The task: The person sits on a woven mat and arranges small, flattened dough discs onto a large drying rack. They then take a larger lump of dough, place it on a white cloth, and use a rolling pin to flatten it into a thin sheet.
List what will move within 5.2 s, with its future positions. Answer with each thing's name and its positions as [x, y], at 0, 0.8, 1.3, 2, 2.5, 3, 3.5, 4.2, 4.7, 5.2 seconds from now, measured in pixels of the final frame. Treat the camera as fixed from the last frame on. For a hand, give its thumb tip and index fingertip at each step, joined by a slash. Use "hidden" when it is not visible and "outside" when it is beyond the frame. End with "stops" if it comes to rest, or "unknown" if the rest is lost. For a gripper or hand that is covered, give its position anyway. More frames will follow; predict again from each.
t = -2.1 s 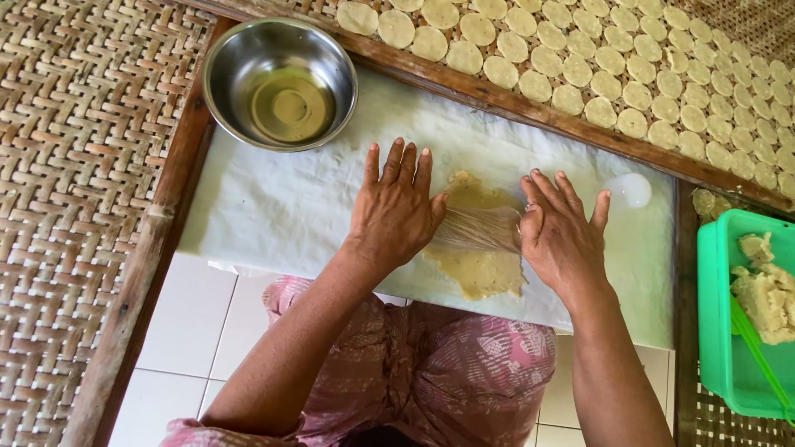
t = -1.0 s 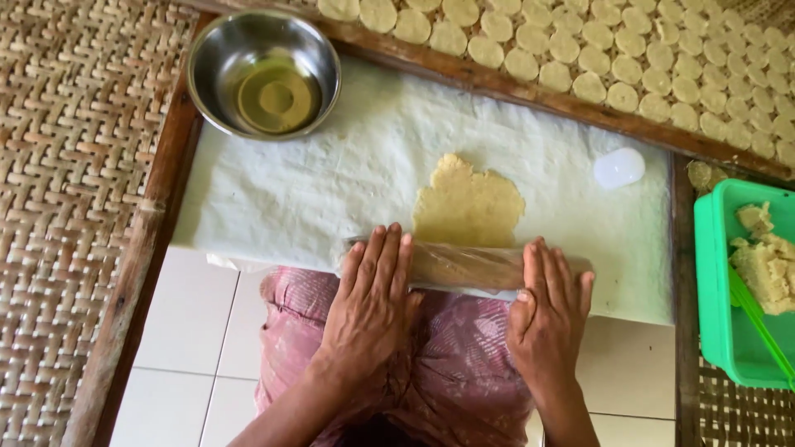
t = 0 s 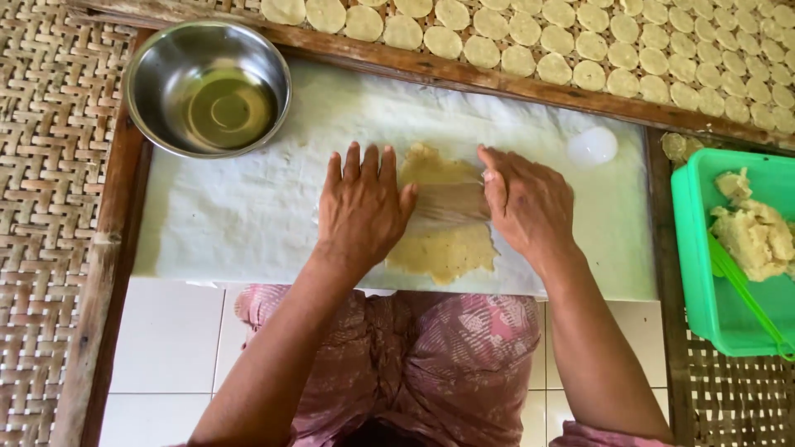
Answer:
plastic-wrapped wooden rolling pin: [447, 204] [447, 264] [445, 217] [436, 242] [436, 261] [439, 189] [455, 185] [464, 227] [461, 251] [467, 208]
left hand: [412, 186]/[385, 144] [399, 296]/[387, 245] [401, 185]/[384, 136] [384, 245]/[359, 201] [387, 283]/[367, 228] [391, 143]/[370, 89] [418, 171]/[400, 121] [428, 234]/[410, 182] [429, 274]/[414, 215] [436, 178]/[426, 123]
right hand: [492, 169]/[483, 149] [504, 273]/[495, 236] [486, 182]/[476, 159] [481, 223]/[465, 194] [490, 270]/[480, 229] [472, 122]/[462, 114] [474, 138]/[470, 104] [515, 204]/[501, 173] [519, 251]/[512, 210] [513, 173]/[509, 141]

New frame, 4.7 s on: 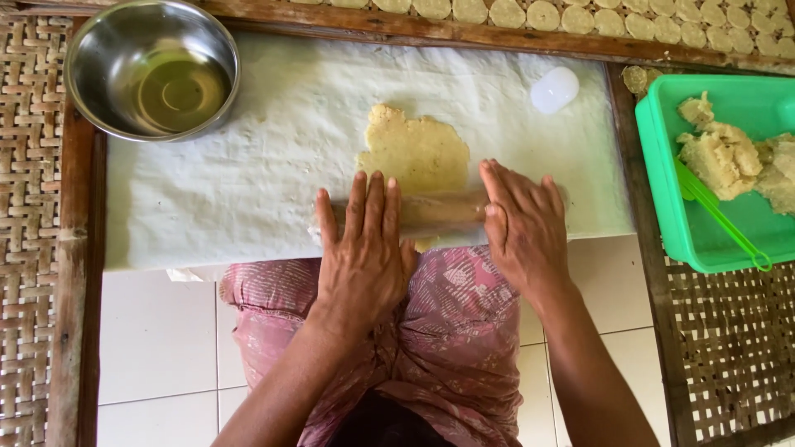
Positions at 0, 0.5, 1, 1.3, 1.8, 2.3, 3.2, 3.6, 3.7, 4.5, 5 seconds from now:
plastic-wrapped wooden rolling pin: [439, 212] [441, 170] [437, 163] [436, 176] [440, 194] [439, 190] [442, 219] [435, 175] [435, 159] [382, 148] [380, 152]
left hand: [410, 239]/[387, 181] [406, 143]/[388, 87] [395, 136]/[375, 83] [391, 155]/[364, 109] [393, 197]/[368, 147] [395, 195]/[373, 135] [398, 255]/[398, 194] [378, 214]/[374, 129] [366, 206]/[348, 114] [318, 218]/[259, 120] [318, 220]/[259, 124]
right hand: [496, 204]/[485, 164] [481, 127]/[474, 96] [469, 126]/[460, 103] [473, 146]/[460, 124] [481, 176]/[464, 153] [471, 164]/[465, 129] [469, 249]/[475, 186] [423, 279]/[435, 254] [423, 271]/[432, 253] [385, 265]/[374, 236] [379, 218]/[381, 208]

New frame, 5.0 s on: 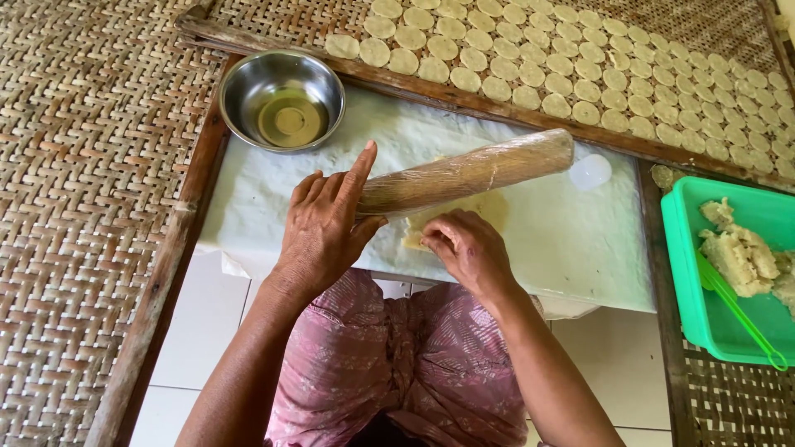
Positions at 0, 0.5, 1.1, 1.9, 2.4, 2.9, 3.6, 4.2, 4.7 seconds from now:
plastic-wrapped wooden rolling pin: [443, 179] [456, 222] [453, 222] [451, 249] [451, 217] [440, 232] [435, 240] [429, 262] [435, 214]
left hand: [381, 226]/[367, 142] [390, 250]/[395, 172] [423, 194]/[423, 142] [406, 245]/[396, 203] [415, 170]/[409, 128] [401, 201]/[390, 164] [394, 219]/[382, 179] [395, 285]/[394, 228] [404, 238]/[396, 193]
right hand: [422, 244]/[426, 236] [537, 224]/[535, 208] [501, 191]/[492, 180] [497, 233]/[490, 206] [490, 174]/[484, 153] [479, 199]/[467, 170] [480, 218]/[468, 183] [460, 292]/[465, 246] [473, 168]/[472, 168]

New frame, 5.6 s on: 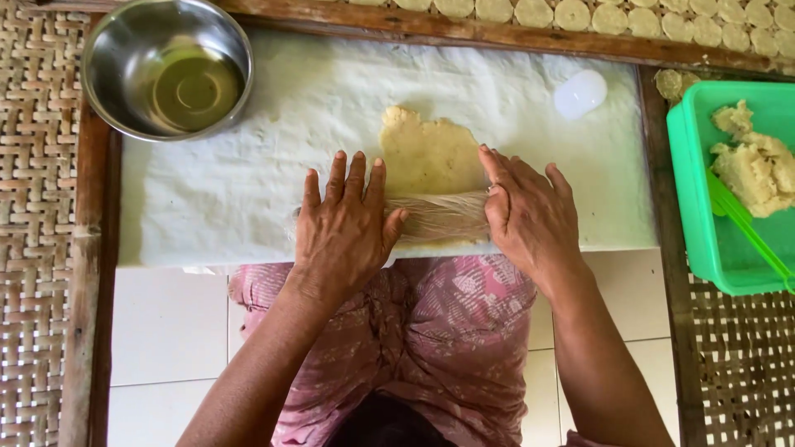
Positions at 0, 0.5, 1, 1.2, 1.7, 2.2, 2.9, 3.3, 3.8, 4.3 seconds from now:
plastic-wrapped wooden rolling pin: [434, 217] [434, 233] [436, 166] [430, 138] [435, 216] [434, 181] [432, 99] [429, 128] [436, 191] [420, 223]
left hand: [403, 212]/[374, 160] [402, 242]/[379, 178] [390, 106]/[372, 41] [379, 56]/outside [405, 217]/[386, 152] [379, 207]/[375, 146] [397, 52]/outside [394, 115]/[371, 56] [354, 203]/[374, 146] [380, 231]/[358, 170]
right hand: [500, 189]/[486, 147] [507, 223]/[508, 176] [488, 88]/[485, 98] [475, 49]/[483, 61] [469, 218]/[477, 164] [466, 211]/[479, 156] [463, 48]/outside [462, 109]/[465, 58] [467, 229]/[467, 164] [470, 204]/[455, 175]

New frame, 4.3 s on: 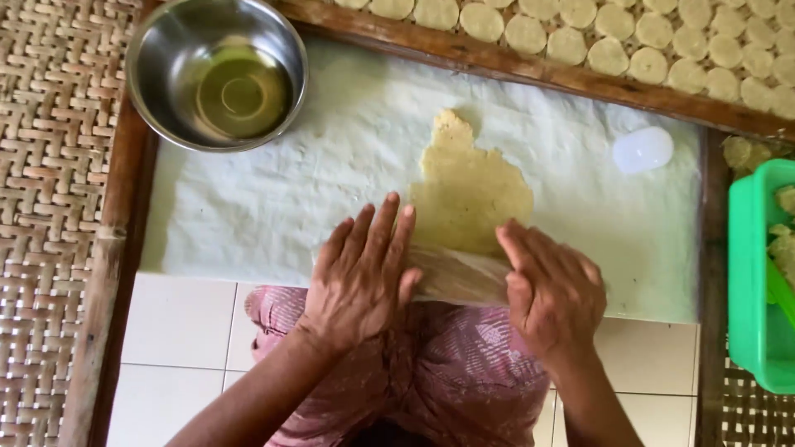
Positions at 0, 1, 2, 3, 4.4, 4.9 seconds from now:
plastic-wrapped wooden rolling pin: [460, 276] [466, 282] [473, 203] [483, 171] [473, 147] [482, 180]
left hand: [416, 275]/[404, 211] [386, 296]/[416, 239] [431, 182]/[420, 115] [424, 226]/[419, 155] [410, 93]/[440, 5] [445, 160]/[433, 93]
right hand: [517, 266]/[502, 231] [507, 310]/[517, 255] [514, 188]/[524, 153] [532, 204]/[536, 156] [538, 90]/[535, 101] [515, 168]/[526, 122]

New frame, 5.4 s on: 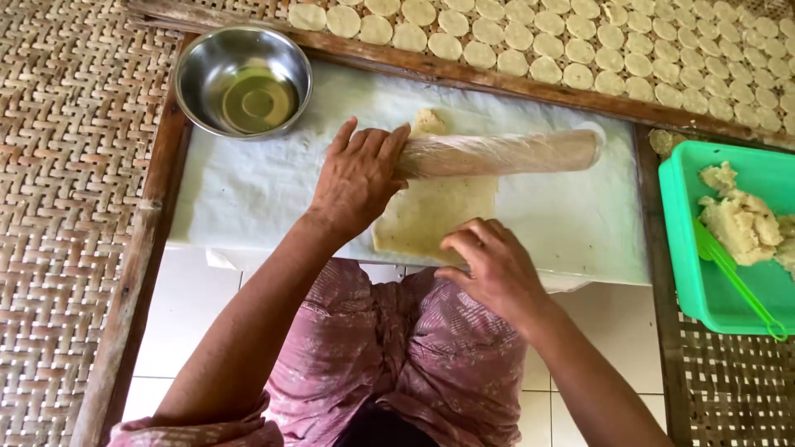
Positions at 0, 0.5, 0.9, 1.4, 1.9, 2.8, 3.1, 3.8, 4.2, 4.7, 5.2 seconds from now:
plastic-wrapped wooden rolling pin: [467, 156] [449, 150] [432, 154] [431, 228] [436, 218] [430, 224] [433, 223] [432, 239] [425, 234] [418, 224] [418, 241]
left hand: [403, 188]/[404, 126] [384, 186]/[378, 120] [372, 188]/[366, 123] [371, 255]/[374, 190] [394, 185]/[382, 142] [382, 191]/[371, 150] [384, 196]/[372, 159] [391, 208]/[377, 166] [391, 193]/[394, 142] [380, 202]/[367, 163] [381, 229]/[366, 182]
right hand: [441, 271]/[450, 244] [450, 236]/[453, 226] [457, 230]/[454, 223] [482, 241]/[493, 207] [490, 188]/[475, 170] [486, 197]/[473, 168] [493, 203]/[480, 172] [466, 275]/[474, 219] [461, 221]/[455, 192] [451, 209]/[442, 179] [454, 255]/[450, 204]

